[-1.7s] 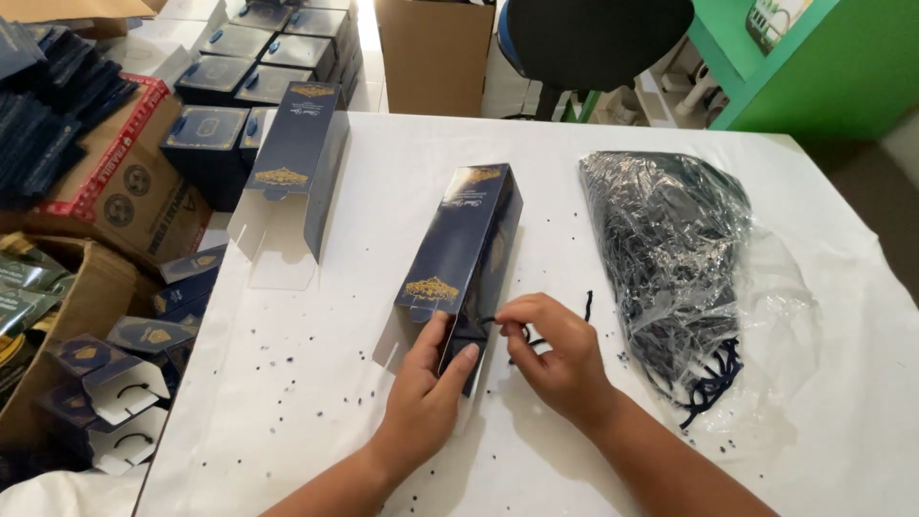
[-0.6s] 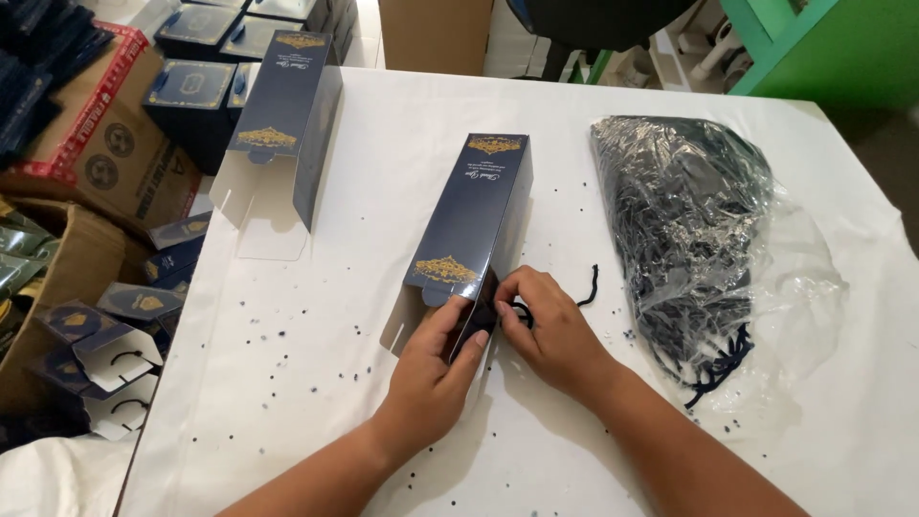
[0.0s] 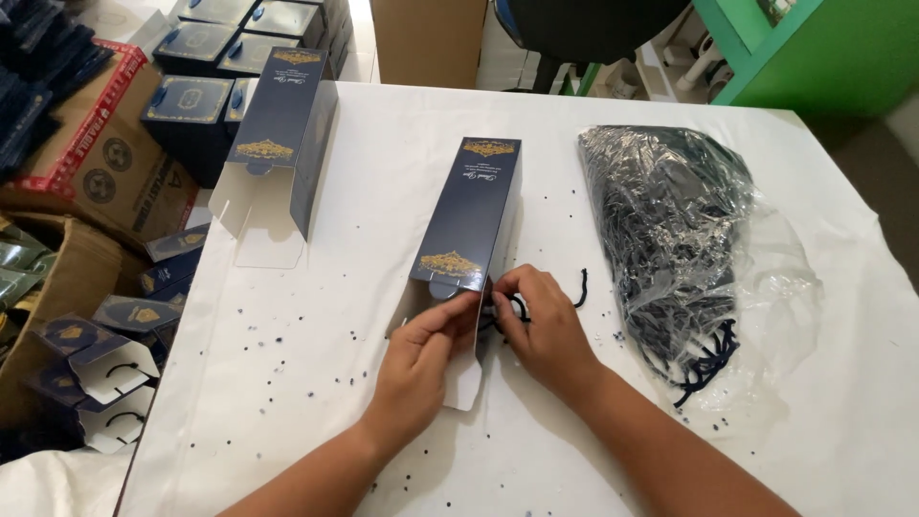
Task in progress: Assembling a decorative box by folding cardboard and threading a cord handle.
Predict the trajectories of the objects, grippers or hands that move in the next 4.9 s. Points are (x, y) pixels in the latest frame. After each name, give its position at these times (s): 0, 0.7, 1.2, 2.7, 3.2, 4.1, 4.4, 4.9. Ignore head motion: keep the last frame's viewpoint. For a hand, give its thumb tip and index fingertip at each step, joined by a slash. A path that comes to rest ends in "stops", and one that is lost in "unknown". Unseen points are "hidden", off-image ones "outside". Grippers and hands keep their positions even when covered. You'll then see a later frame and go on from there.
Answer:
dark navy cord: (523, 307) (510, 323) stops
left hand: (449, 331)/(477, 294) (461, 323)/(469, 316) (456, 325)/(455, 321) (463, 327)/(460, 330) (470, 318)/(463, 317) (465, 325)/(461, 324) (467, 317)/(457, 324) (468, 323)/(464, 330)
right hand: (499, 297)/(499, 296) (478, 312)/(483, 316) (477, 310)/(483, 314) (480, 314)/(484, 318) stops

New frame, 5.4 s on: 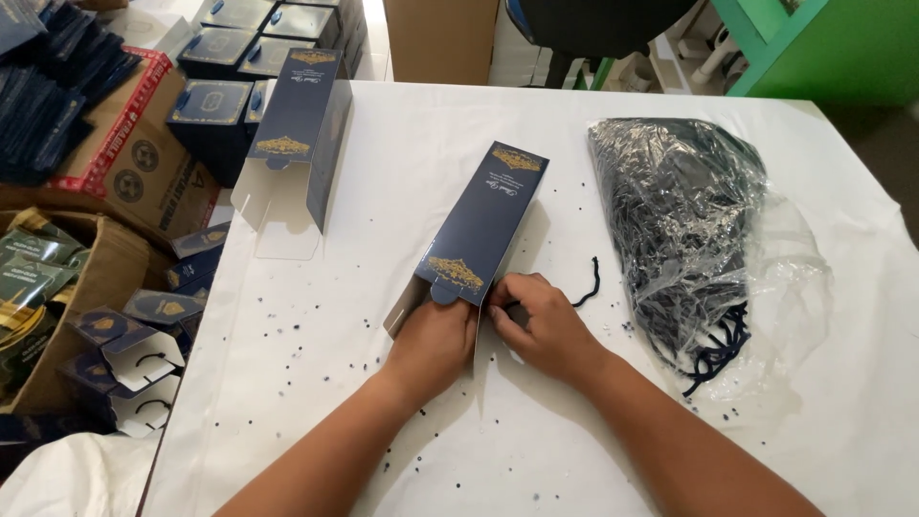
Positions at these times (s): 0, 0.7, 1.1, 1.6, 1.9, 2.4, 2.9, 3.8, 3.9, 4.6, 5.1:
navy cardboard box with gold ornament: (482, 230) (476, 229) (478, 230) (482, 232) (481, 231) (489, 224) (528, 224) (508, 225) (510, 225) stops
dark navy cord: (520, 312) (517, 315) (521, 315) (520, 315) (521, 314) (508, 310) (474, 323) (479, 301) stops
left hand: (476, 311)/(466, 322) (481, 314)/(474, 325) (469, 322)/(469, 324) (474, 316)/(466, 324) (475, 316)/(468, 326) (485, 313)/(467, 333) (396, 352)/(397, 375) (437, 285)/(415, 257) (441, 293)/(435, 264) (466, 317)/(437, 237) (470, 317)/(467, 260)
right hand: (491, 309)/(495, 311) (489, 308)/(493, 312) (489, 309)/(495, 315) (491, 311)/(496, 315) (492, 311)/(496, 315) (506, 327)/(475, 261) (517, 337)/(486, 278) (481, 323)/(486, 310) (481, 318)/(478, 310) (476, 318)/(485, 319) (483, 315)/(488, 318)

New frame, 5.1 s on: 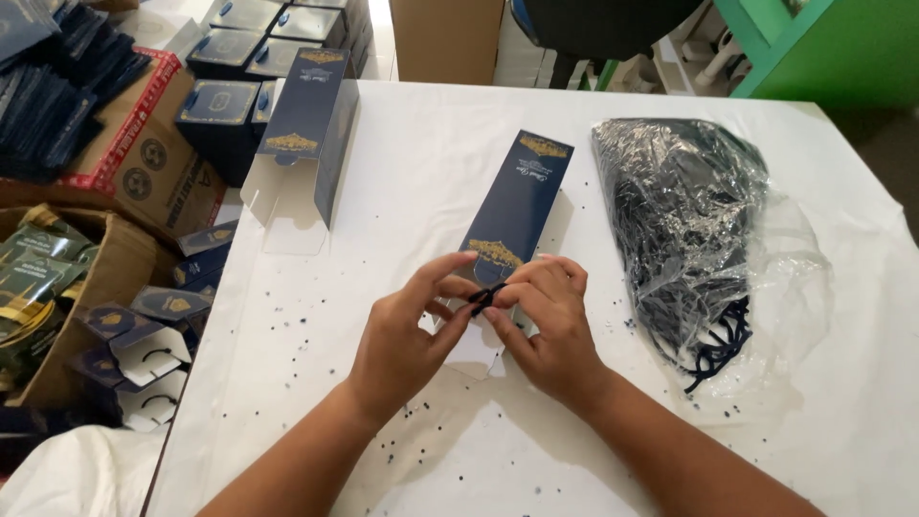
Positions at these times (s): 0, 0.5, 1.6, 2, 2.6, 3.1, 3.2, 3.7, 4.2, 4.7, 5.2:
dark navy cord: (485, 297) (488, 302) (503, 309) (507, 313) (511, 315) (499, 314) (498, 314) (504, 312) stops
left hand: (476, 309)/(474, 251) (485, 313)/(487, 269) (488, 309)/(489, 304) (481, 311)/(479, 306) (484, 314)/(484, 292) (487, 315)/(481, 284) (485, 314)/(483, 283) (475, 304)/(475, 277) (475, 312)/(474, 287) (471, 312)/(465, 304) (473, 316)/(474, 294)
right hand: (489, 307)/(493, 310) (493, 308)/(488, 292) (496, 310)/(488, 298) (502, 316)/(499, 307) (502, 315)/(497, 309) (494, 315)/(487, 308) (498, 316)/(491, 312) (496, 314)/(489, 308) (496, 319)/(495, 313) stops

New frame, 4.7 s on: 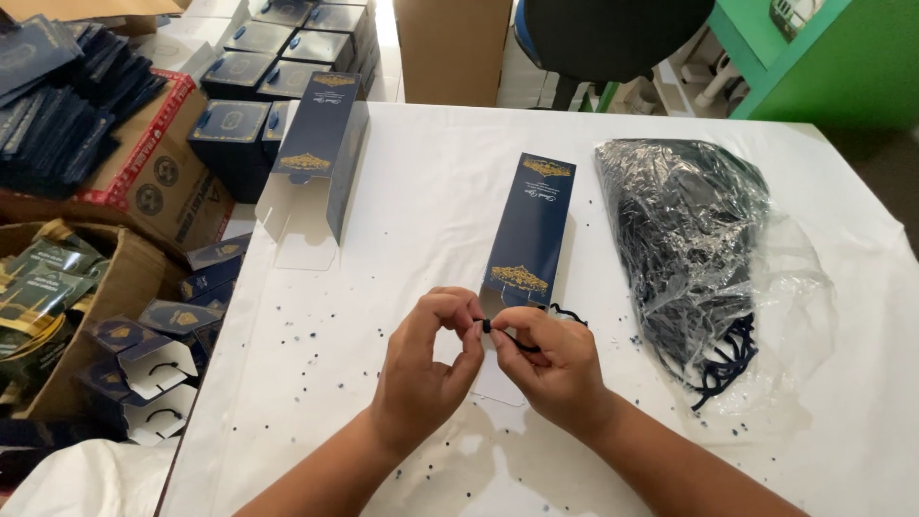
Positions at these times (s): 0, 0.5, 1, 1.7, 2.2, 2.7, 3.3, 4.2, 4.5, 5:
left hand: (479, 327)/(472, 320) (480, 331)/(481, 310) (482, 328)/(466, 304) (489, 333)/(489, 342) (475, 336)/(473, 347) (470, 337)/(463, 349) (480, 327)/(468, 352) (493, 342)/(491, 322) (481, 331)/(477, 326) (475, 328)/(475, 319)

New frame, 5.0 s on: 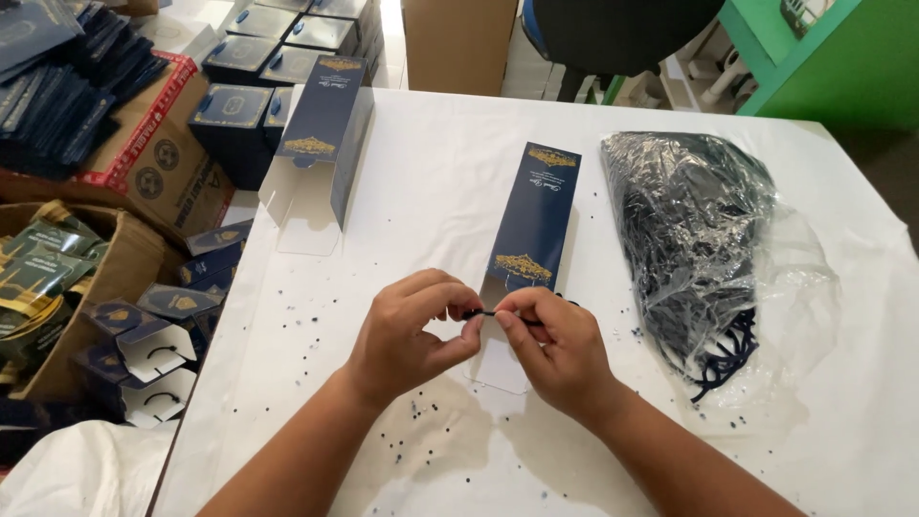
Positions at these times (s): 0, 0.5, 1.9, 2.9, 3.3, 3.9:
navy cardboard box with gold ornament: (534, 223) (534, 223) (501, 225) (509, 228) (513, 229) (505, 235)
dark navy cord: (520, 319) (522, 324) (549, 255) (503, 257) (507, 250) (486, 254)
left hand: (481, 316)/(482, 308) (488, 321)/(493, 314) (424, 278)/(437, 225) (527, 359)/(512, 335) (530, 367)/(477, 375) (467, 273)/(480, 282)
right hand: (504, 311)/(496, 315) (504, 319)/(496, 325) (590, 250)/(581, 264) (514, 310)/(506, 264) (518, 303)/(517, 257) (495, 325)/(496, 270)

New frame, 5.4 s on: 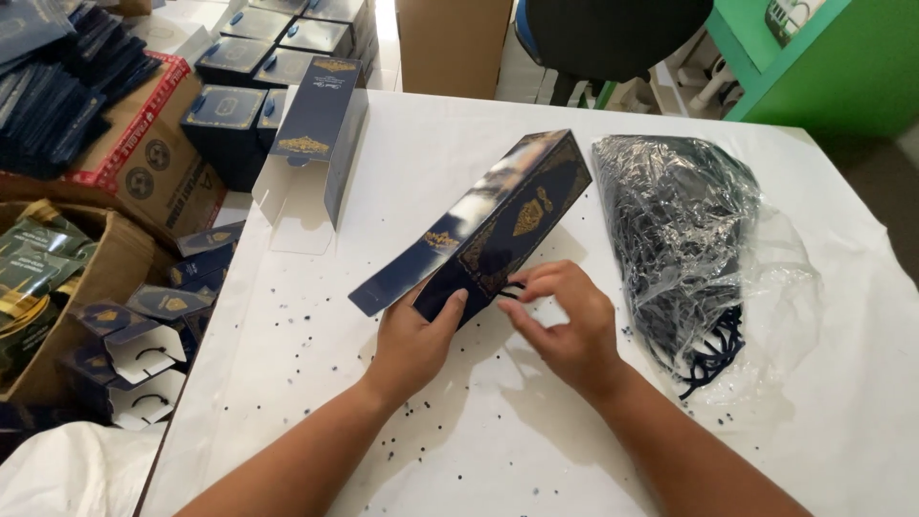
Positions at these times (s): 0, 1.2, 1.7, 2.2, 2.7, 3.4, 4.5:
navy cardboard box with gold ornament: (495, 227) (491, 237) (498, 240) (494, 251) (496, 255) (500, 254) (488, 241)
dark navy cord: (510, 290) (503, 302) (511, 304) (503, 302) (497, 303) (498, 305) (499, 316)
left hand: (459, 272)/(455, 264) (506, 296)/(465, 305) (517, 337)/(481, 320) (447, 318)/(460, 308) (446, 299)/(454, 299) (457, 311)/(461, 304) (469, 324)/(474, 322)
right hand: (501, 302)/(517, 296) (504, 291)/(501, 289) (511, 288)/(510, 287) (501, 300)/(501, 301) (499, 303)/(502, 304) (496, 305)/(501, 307) (503, 297)/(506, 297)

